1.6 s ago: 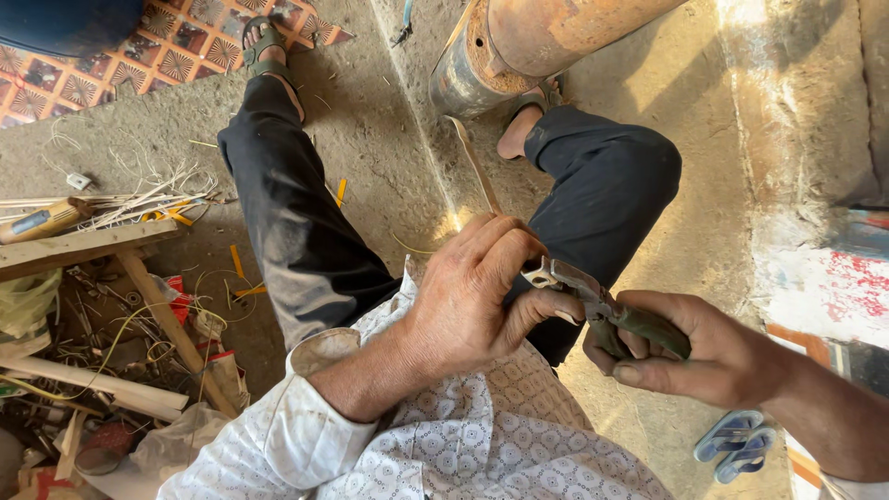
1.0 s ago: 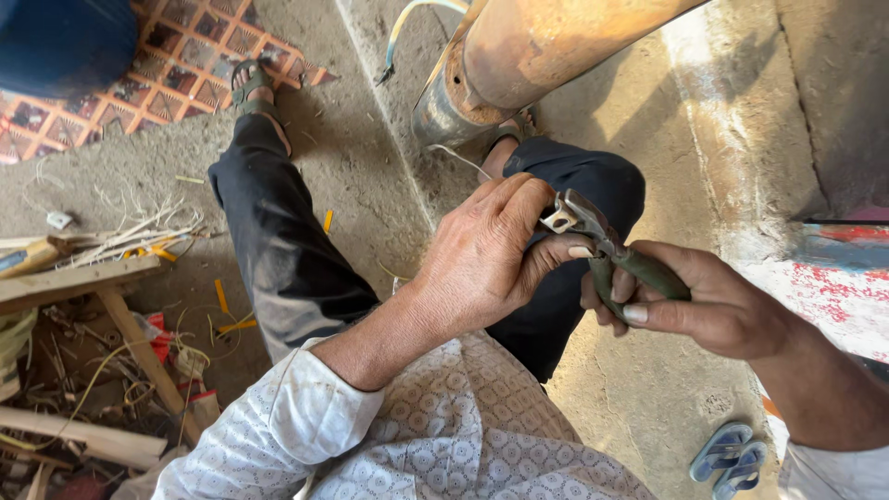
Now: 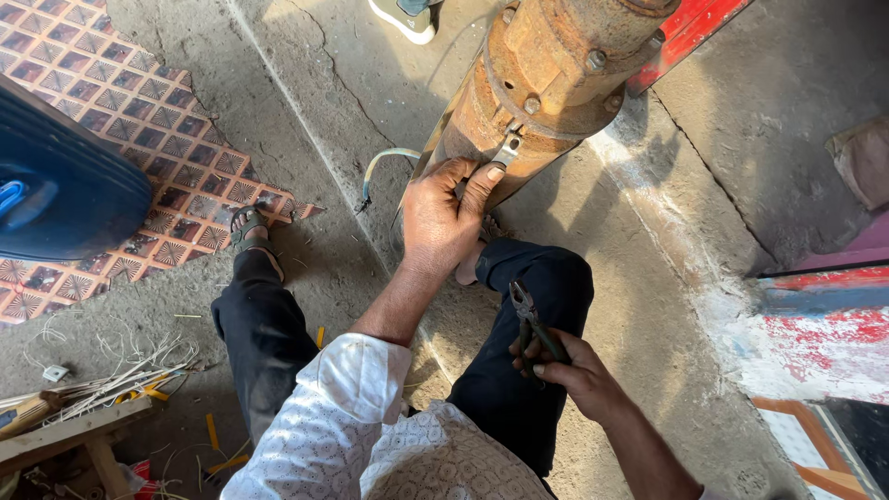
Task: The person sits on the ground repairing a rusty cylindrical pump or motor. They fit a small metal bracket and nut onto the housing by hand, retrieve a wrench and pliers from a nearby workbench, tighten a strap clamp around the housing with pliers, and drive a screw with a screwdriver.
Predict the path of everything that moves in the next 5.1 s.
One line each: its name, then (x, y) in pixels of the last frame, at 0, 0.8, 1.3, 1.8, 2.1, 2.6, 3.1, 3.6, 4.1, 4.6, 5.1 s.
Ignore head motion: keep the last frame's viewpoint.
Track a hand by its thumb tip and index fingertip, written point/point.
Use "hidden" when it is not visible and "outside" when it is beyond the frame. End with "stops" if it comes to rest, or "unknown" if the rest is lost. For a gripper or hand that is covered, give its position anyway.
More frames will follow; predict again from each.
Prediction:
green-handled pliers: (529, 324) (529, 453) (528, 465) stops
metal strap with bracket end: (504, 156) (511, 168) (491, 310) (492, 246) (496, 255) (501, 263) (505, 258) stops
small metal nut: hidden hidden hidden (451, 238) (468, 226) hidden hidden hidden hidden hidden hidden
left hand: (499, 170)/(484, 170) (503, 186)/(495, 181) (412, 168)/(453, 176) (391, 167)/(468, 165) (430, 145)/(503, 153) (473, 163)/(515, 158) (510, 230)/(514, 220) (504, 230)/(506, 239) (493, 248)/(497, 258) (493, 253)/(501, 258) (495, 249)/(502, 262)
right hand: (540, 369)/(531, 355) (549, 481)/(543, 457) (533, 456)/(529, 429) (502, 261)/(498, 241) (508, 245)/(489, 211) (500, 239)/(499, 220) (511, 238)/(517, 223) (521, 262)/(528, 243) (493, 274)/(523, 252) (496, 264)/(526, 245) (495, 273)/(525, 253)

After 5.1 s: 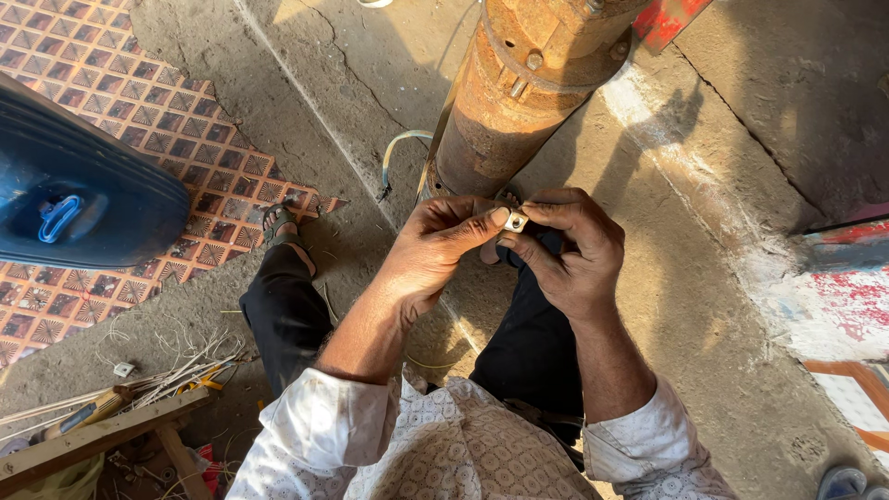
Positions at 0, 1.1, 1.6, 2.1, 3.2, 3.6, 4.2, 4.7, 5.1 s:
metal strap with bracket end: (514, 221) (512, 115) (511, 96) (508, 97) (512, 92) (513, 89) (515, 95) stops
rusty cylindrical pump: (522, 76) (522, 76) (518, 53) (502, 52) (504, 46) (504, 42) (503, 45) (501, 48) (497, 51)
left hand: (499, 213)/(509, 227) (507, 127)/(512, 115) (508, 108)/(511, 98) (505, 109)/(506, 101) (508, 105)/(511, 96) (510, 102)/(511, 93) (512, 108)/(514, 99) stops
right hand: (502, 239)/(530, 215) (558, 120)/(569, 96) (578, 54)/(585, 36) (556, 69)/(558, 53) (570, 62)/(568, 43) (557, 96)/(549, 36) (561, 99)/(556, 49) (562, 86)/(559, 47) (553, 95)/(543, 43)

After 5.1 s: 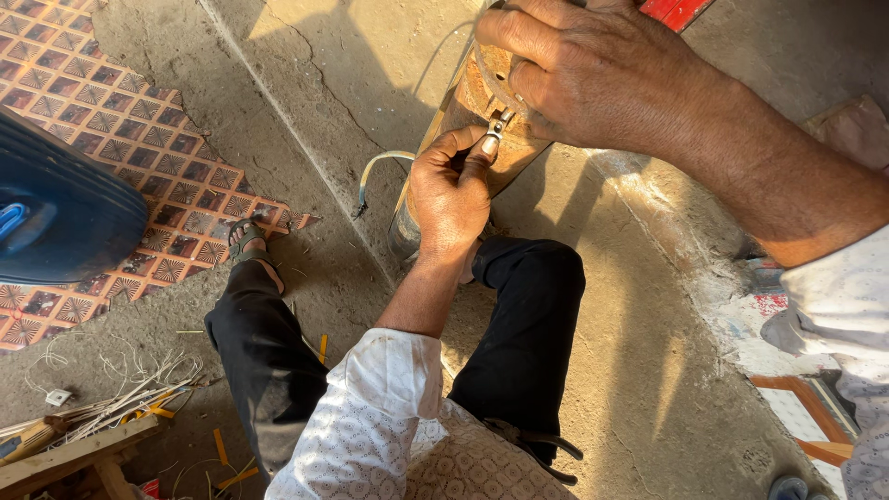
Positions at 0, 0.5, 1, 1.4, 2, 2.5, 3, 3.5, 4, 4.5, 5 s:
metal strap with bracket end: (496, 129) (498, 126) (497, 125) (496, 126) (501, 127) (501, 123) (507, 127) stops
rusty cylindrical pump: (495, 92) (497, 89) (490, 93) (495, 93) (501, 95) (496, 94) (503, 93) (505, 94) (514, 92) stops
left hand: (492, 141)/(496, 135) (493, 140)/(495, 132) (496, 138)/(495, 133) (494, 140)/(491, 136) (499, 139)/(497, 134) (500, 136)/(495, 136) (505, 135)/(497, 131) stops
right hand: (540, 133)/(533, 86) (547, 132)/(539, 63) (538, 115)/(555, 82) (545, 108)/(566, 80) (548, 107)/(565, 83) (546, 105)/(552, 78) (562, 94)/(562, 82) (565, 107)/(557, 85) (565, 107)/(557, 91) (581, 102)/(571, 91) (574, 101)/(555, 84)

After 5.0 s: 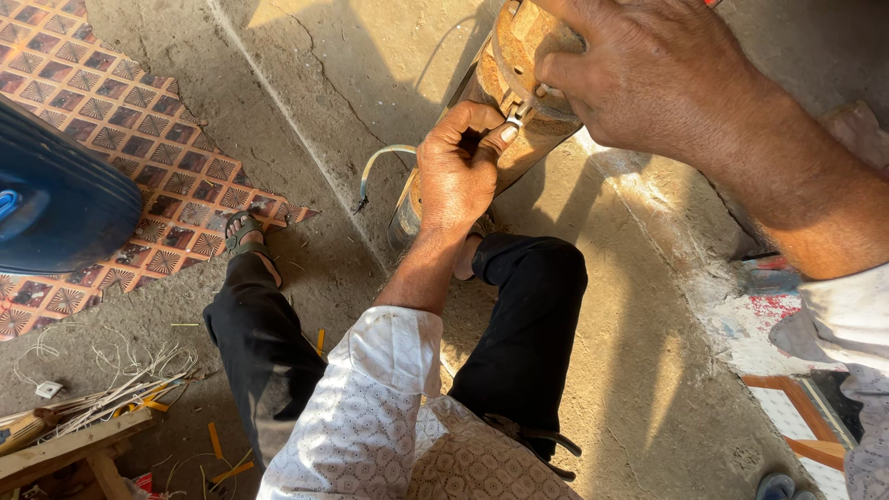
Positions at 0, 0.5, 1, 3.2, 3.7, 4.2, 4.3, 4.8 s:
metal strap with bracket end: (514, 121) (510, 121) (515, 120) (464, 192) (503, 171) (535, 133) (535, 135) (517, 151)
rusty cylindrical pump: (520, 81) (517, 81) (520, 80) hidden hidden (562, 90) (563, 89) (531, 108)
left hand: (511, 128)/(503, 130) (509, 128)/(503, 130) (511, 128)/(504, 127) (487, 140)/(467, 153) (509, 145)/(487, 158) (530, 141)/(498, 141) (529, 144)/(492, 134) (520, 146)/(490, 148)
right hand: (576, 94)/(557, 77) (563, 93)/(564, 79) (558, 82)/(567, 70) unknown

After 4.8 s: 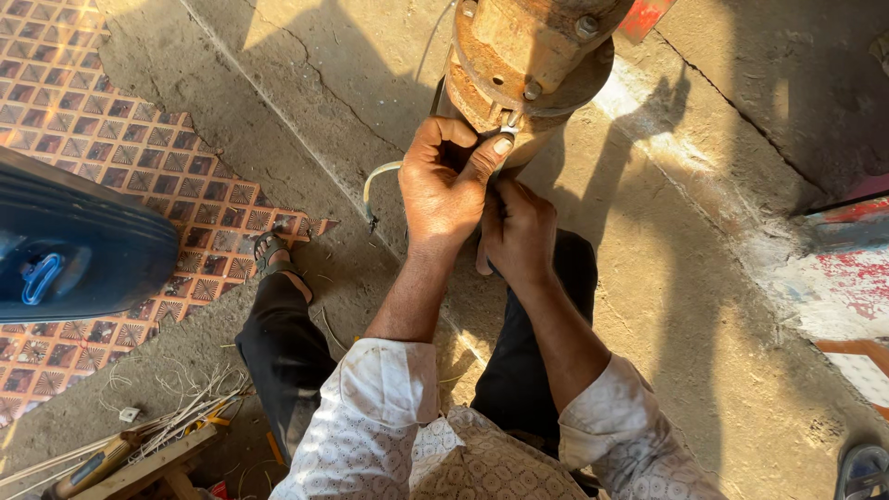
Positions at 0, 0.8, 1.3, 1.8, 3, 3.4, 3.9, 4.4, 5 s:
green-handled pliers: hidden hidden (569, 462) (557, 437) (518, 201) (508, 207) (498, 221) (497, 219) (491, 218)
metal strap with bracket end: (503, 146) (461, 195) (452, 200) (460, 197) (469, 189) (467, 179) (468, 177) (457, 196) (451, 203)
rusty cylindrical pump: (525, 72) (525, 72) (525, 72) (525, 72) (525, 72) (525, 72) (525, 72) (498, 132) (488, 139)
left hand: (501, 143)/(471, 150) (459, 142)/(458, 157) (451, 152)/(449, 149) (469, 154)/(433, 118) (474, 153)/(421, 94) (470, 148)/(419, 96) (476, 150)/(429, 93) (445, 134)/(490, 108) (484, 108)/(468, 101)
right hand: (489, 192)/(490, 191) (459, 248)/(466, 234) (585, 485)/(591, 447) (573, 461)/(567, 457) (529, 242)/(536, 210) (516, 238)/(535, 213) (503, 250)/(528, 234) (497, 242)/(521, 227) (485, 243)/(510, 226)

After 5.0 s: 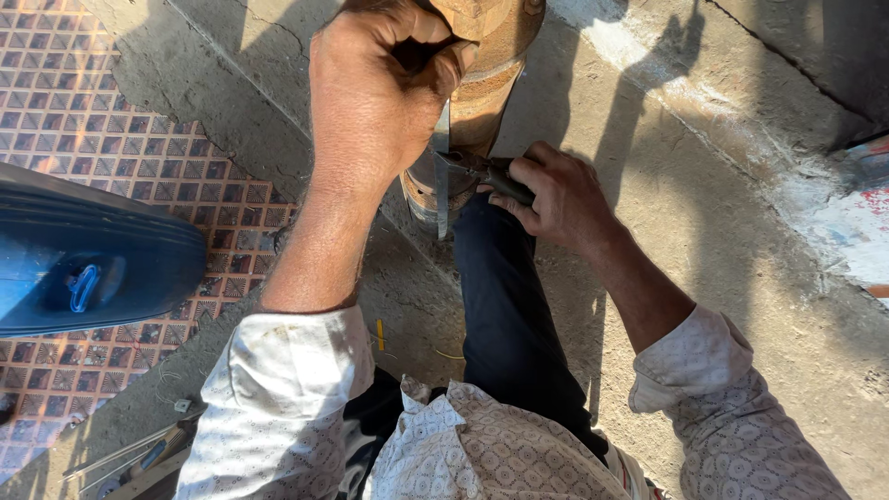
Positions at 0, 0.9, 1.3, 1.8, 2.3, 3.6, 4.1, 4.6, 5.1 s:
green-handled pliers: (486, 171) (487, 174) (490, 169) (485, 169) (483, 164) (560, 94) (551, 56) (538, 2) outside
metal strap with bracket end: (442, 160) (441, 158) (438, 186) (439, 172) (439, 168) (438, 175) (430, 191) (428, 184) (416, 168)
rusty cylindrical pump: (479, 86) (470, 67) (482, 72) (473, 88) (474, 80) (480, 56) (485, 34) (484, 16) (467, 8)
left hand: (466, 46)/(446, 40) (460, 116)/(431, 46) (487, 55)/(434, 33) (449, 61)/(427, 57) (441, 67)/(420, 59) (434, 111)/(451, 10) (453, 93)/(448, 8) (463, 100)/outside (491, 98)/outside
right hand: (494, 207)/(519, 186) (484, 200)/(512, 188) (490, 198)/(515, 179) (491, 202)/(512, 177) (496, 198)/(510, 170) (587, 149)/(597, 105) unknown

